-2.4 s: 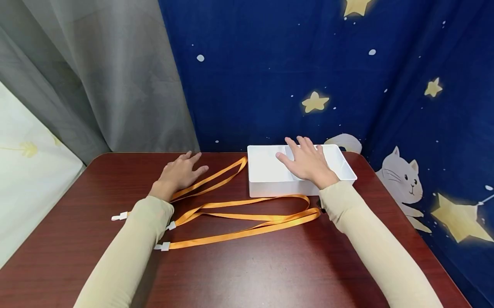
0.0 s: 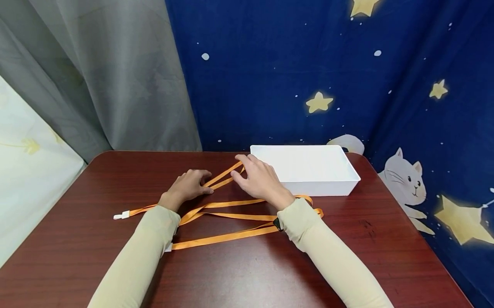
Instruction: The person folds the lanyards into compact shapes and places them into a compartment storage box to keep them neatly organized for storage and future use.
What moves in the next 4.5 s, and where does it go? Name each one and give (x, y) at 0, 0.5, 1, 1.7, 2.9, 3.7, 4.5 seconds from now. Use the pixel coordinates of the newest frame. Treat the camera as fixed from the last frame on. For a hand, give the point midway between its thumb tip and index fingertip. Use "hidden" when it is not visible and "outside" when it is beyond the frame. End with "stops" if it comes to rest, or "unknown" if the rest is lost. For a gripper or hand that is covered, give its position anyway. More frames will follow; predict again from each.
orange lanyard with white clip: (204, 187) (206, 186) (207, 187) (202, 182) (205, 174) (216, 165) (224, 161)
left hand: (208, 184) (206, 187) (205, 189) (200, 181) (211, 169) (218, 161) (220, 159)
right hand: (229, 164) (223, 170) (220, 174) (219, 176) (224, 168) (217, 170) (225, 170)

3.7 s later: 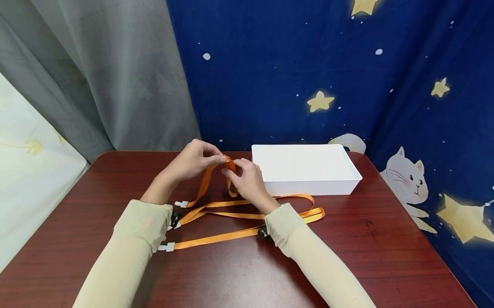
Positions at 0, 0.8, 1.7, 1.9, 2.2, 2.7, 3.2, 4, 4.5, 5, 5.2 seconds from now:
orange lanyard with white clip: (218, 163) (225, 160) (232, 151) (231, 148) (231, 148) (231, 161) (227, 166) stops
left hand: (220, 160) (221, 159) (222, 155) (223, 149) (221, 143) (223, 141) (229, 142) (232, 144) (237, 144) (238, 141) (240, 141)
right hand: (218, 170) (226, 169) (244, 152) (240, 157) (234, 164) (224, 175) (221, 174) (228, 170) (222, 171) stops

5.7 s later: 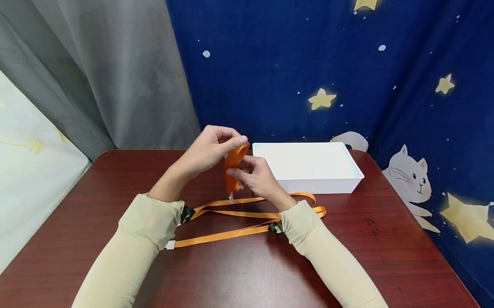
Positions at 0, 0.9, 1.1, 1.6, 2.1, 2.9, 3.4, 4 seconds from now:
orange lanyard with white clip: (234, 166) (232, 164) (232, 163) (232, 163) (234, 163) (240, 167) (245, 169) (249, 171)
left hand: (242, 144) (239, 137) (235, 133) (227, 130) (224, 132) (224, 140) (229, 147) (233, 154)
right hand: (223, 169) (217, 173) (218, 175) (220, 177) (223, 176) (230, 177) (235, 172) (239, 165)

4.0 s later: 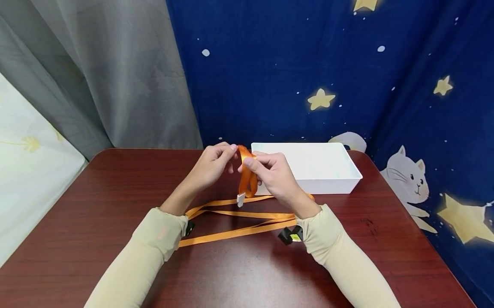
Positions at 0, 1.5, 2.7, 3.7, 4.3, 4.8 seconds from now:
orange lanyard with white clip: (248, 171) (258, 166) (264, 160) (265, 158) (263, 159) (260, 157)
left hand: (232, 154) (246, 168) (260, 180) (259, 174) (255, 174) (251, 173)
right hand: (238, 165) (252, 149) (256, 141) stops

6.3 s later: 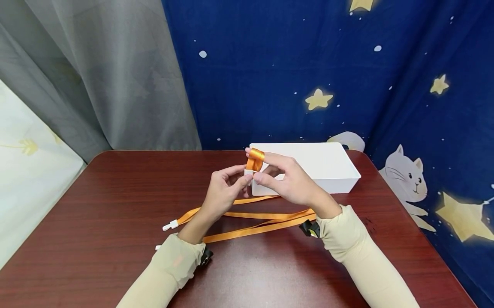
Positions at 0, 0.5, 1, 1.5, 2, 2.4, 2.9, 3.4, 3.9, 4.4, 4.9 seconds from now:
orange lanyard with white clip: (255, 160) (253, 163) (252, 166) (253, 169) (251, 174) (250, 176) (251, 174) (250, 177) stops
right hand: (246, 164) (243, 174) (244, 184) (245, 187) (246, 194) (245, 195) (247, 196) (247, 196) (246, 193) (251, 185) (255, 178)

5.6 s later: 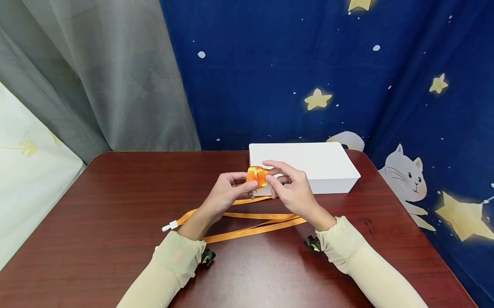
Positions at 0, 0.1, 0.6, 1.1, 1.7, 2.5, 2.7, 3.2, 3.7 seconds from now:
orange lanyard with white clip: (257, 177) (257, 178) (257, 180) (256, 176) (256, 165) (259, 163) (261, 163) (262, 167) (266, 170)
left hand: (254, 180) (255, 181) (256, 185) (255, 178) (256, 168) (258, 165) (259, 166) (258, 168) (261, 171)
right hand: (259, 172) (258, 172) (256, 174) (262, 173) (285, 159) (292, 167) stops

